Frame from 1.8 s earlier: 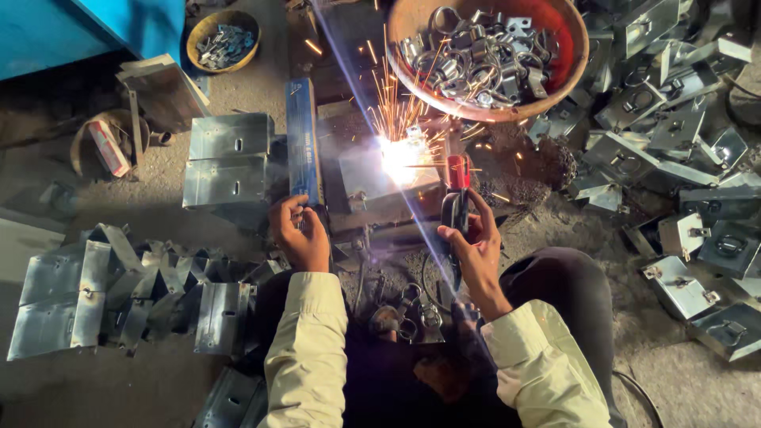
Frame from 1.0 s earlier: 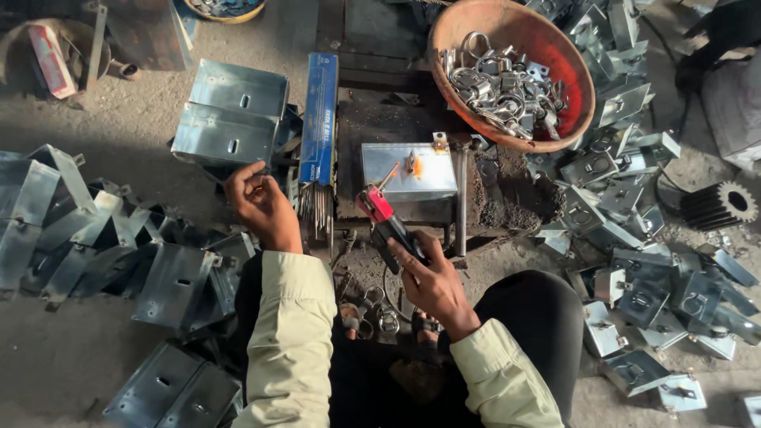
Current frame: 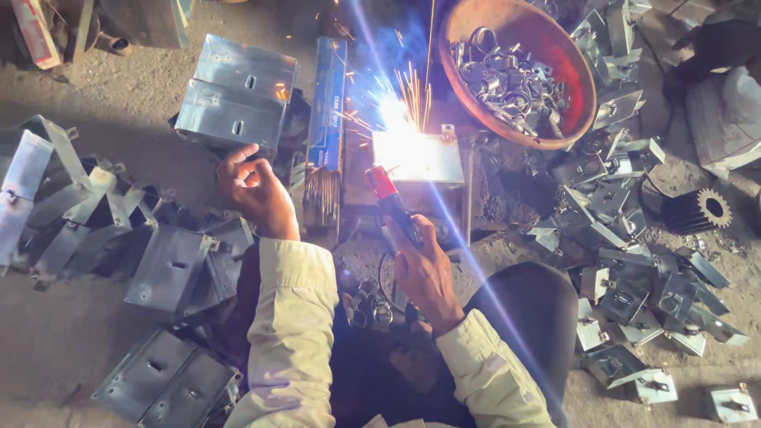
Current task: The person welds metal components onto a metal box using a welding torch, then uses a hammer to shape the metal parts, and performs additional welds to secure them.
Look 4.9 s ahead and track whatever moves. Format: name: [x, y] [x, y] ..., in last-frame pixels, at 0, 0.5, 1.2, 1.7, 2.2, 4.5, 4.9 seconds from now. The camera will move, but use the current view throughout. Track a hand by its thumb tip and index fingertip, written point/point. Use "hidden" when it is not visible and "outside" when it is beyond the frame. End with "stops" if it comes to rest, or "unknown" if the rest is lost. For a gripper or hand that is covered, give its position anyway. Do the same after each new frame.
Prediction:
red and black welding electrode holder: [392, 204] [401, 202] [392, 220] [688, 299] hidden hidden hidden
galvanized metal box: [419, 158] [419, 158] [419, 158] [419, 158] [449, 156] hidden hidden
galvanized metal box with printed lettering: hidden hidden hidden hidden hidden [147, 300] [242, 168]
left hand: [260, 162]/[254, 149] [260, 162]/[252, 149] [254, 163]/[251, 158] [383, 187]/[365, 129] [404, 173]/[376, 138] [94, 310]/[116, 305] [187, 149]/[192, 154]
right hand: [404, 254]/[390, 218] [409, 250]/[397, 214] [414, 249]/[395, 230] [707, 325]/[682, 297] [602, 341]/[596, 335] [504, 229]/[507, 227] [481, 246]/[482, 235]

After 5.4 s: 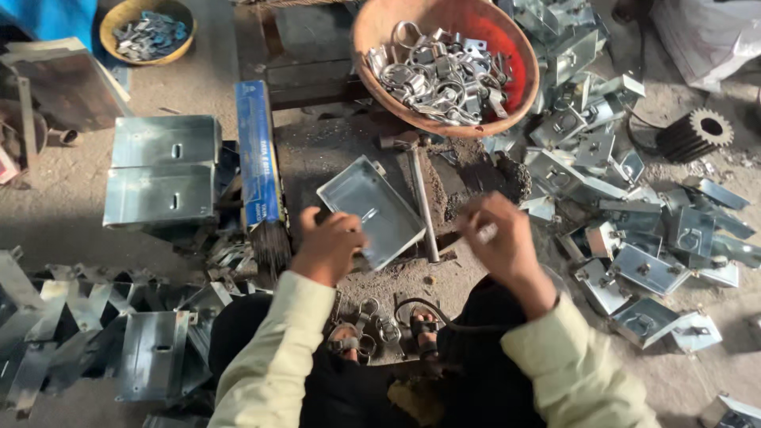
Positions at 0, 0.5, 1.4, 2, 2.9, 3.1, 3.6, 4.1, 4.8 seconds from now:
galvanized metal box with printed lettering: [371, 212] [365, 229] [365, 242] [365, 234] [375, 247] [379, 245] [369, 241] [370, 243] [367, 248]
steel hammer: [421, 194] [421, 194] [421, 194] [421, 194] [429, 206] [460, 239] [445, 246] [427, 253] [449, 234]
metal ring latch: hidden hidden [384, 268] [351, 251] [376, 256] [379, 254] [368, 252] [366, 251] [359, 260]
left hand: [351, 247]/[363, 250] [367, 300]/[378, 280] [378, 266]/[370, 266] [356, 263]/[352, 258] [384, 294]/[394, 273] [388, 297]/[396, 269] [381, 297]/[391, 269] [381, 297]/[387, 267] [396, 284]/[380, 261]
right hand: [459, 221]/[456, 211] [439, 145]/[458, 123] [387, 253]/[379, 253] [367, 249]/[368, 242] [431, 247]/[431, 240] [442, 307]/[446, 295] [495, 382]/[482, 392] [453, 324]/[446, 336] [448, 281]/[443, 284]

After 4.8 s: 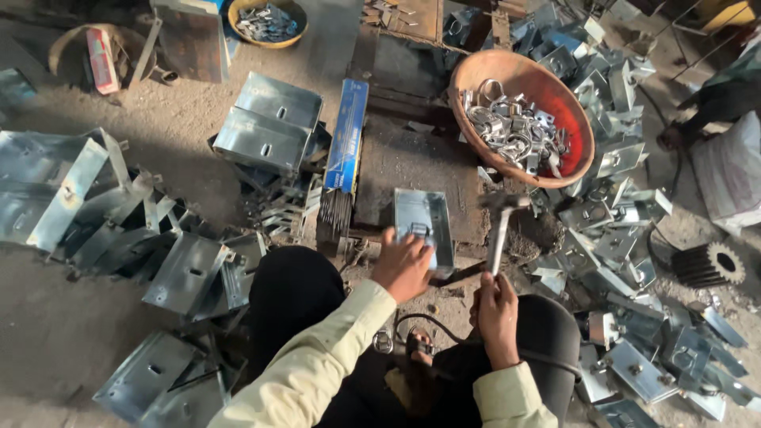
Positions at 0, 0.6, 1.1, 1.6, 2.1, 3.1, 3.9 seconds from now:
red and black welding electrode holder: hidden hidden hidden hidden hidden [603, 254] [460, 218]
galvanized metal box with printed lettering: [423, 228] [416, 165] [419, 171] [414, 171] stops
steel hammer: [497, 238] [574, 264] [508, 217] [481, 210] [489, 202] stops
metal ring latch: [419, 232] [422, 194] [426, 197] [419, 201] [411, 157] stops
left hand: [437, 265]/[429, 243] [424, 129]/[411, 144] [427, 133]/[413, 153] [422, 136]/[406, 154] [379, 189]/[369, 201] [408, 166]/[410, 160] [409, 161]/[413, 154]
right hand: [484, 274]/[477, 278] [519, 308]/[540, 281] [489, 274]/[495, 262] [473, 248]/[478, 233] [582, 302]/[573, 310] [617, 275]/[603, 253] [431, 234]/[468, 220]

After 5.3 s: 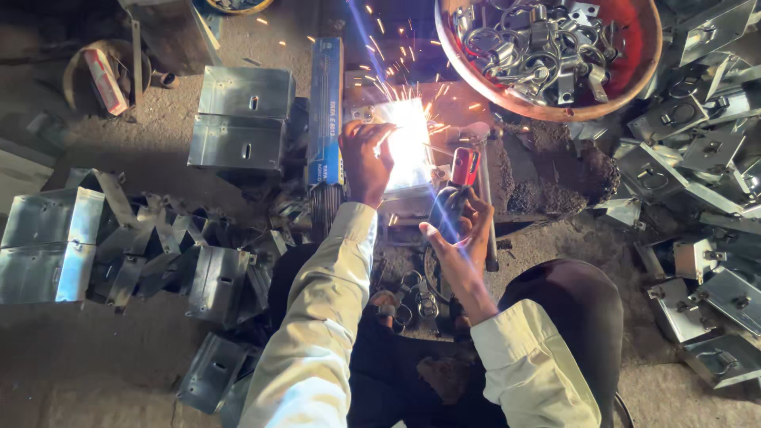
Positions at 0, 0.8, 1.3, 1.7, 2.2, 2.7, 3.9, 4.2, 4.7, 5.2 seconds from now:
red and black welding electrode holder: [455, 190] [455, 191] [450, 189] [513, 184] [666, 277] [644, 325] [658, 361] [658, 361] [677, 351] [528, 248]
galvanized metal box with printed lettering: [392, 152] [393, 150] [396, 153] [396, 150] [400, 135] [397, 157] [430, 237] [433, 197] [423, 191] [421, 176]
metal ring latch: [402, 120] [402, 120] [402, 120] [402, 120] [402, 120] [397, 129] [420, 233] [410, 158] [427, 176] [420, 173]
left hand: [385, 140]/[391, 127] [383, 139]/[390, 126] [385, 138]/[391, 127] [383, 139]/[392, 131] [394, 141]/[370, 124] [443, 184]/[365, 174] [379, 258]/[445, 255] [409, 231]/[385, 189] [387, 216]/[362, 154] [361, 219]/[347, 173]
right hand: [424, 225]/[464, 195] [421, 225]/[465, 191] [415, 227]/[461, 191] [477, 215]/[529, 188] [714, 304]/[679, 280] [654, 345]/[652, 343] outside [724, 386]/[671, 378] [678, 300]/[649, 285] [505, 231]/[537, 199]

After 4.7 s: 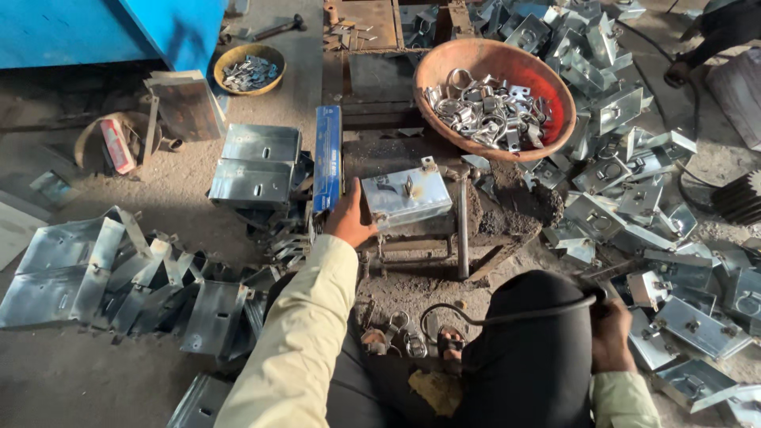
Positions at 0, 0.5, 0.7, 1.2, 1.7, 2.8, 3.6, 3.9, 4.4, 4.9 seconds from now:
red and black welding electrode holder: [597, 297] [479, 197] [458, 186] [466, 189] [458, 192] [471, 182] [383, 213] [376, 214] [376, 209] [377, 207]
left hand: [375, 230]/[356, 178] [354, 230]/[345, 190] [348, 229]/[338, 198] [332, 212]/[321, 191] [326, 201]/[314, 187] [322, 200]/[312, 187] [321, 200]/[309, 192] stops
right hand: [605, 285]/[583, 277] [468, 221]/[489, 199] [430, 219]/[461, 194] [431, 223]/[460, 206] [422, 226]/[451, 205] [453, 211]/[468, 199] [421, 254]/[412, 227] [421, 252]/[411, 225] [416, 243]/[413, 217] [417, 242]/[414, 216]

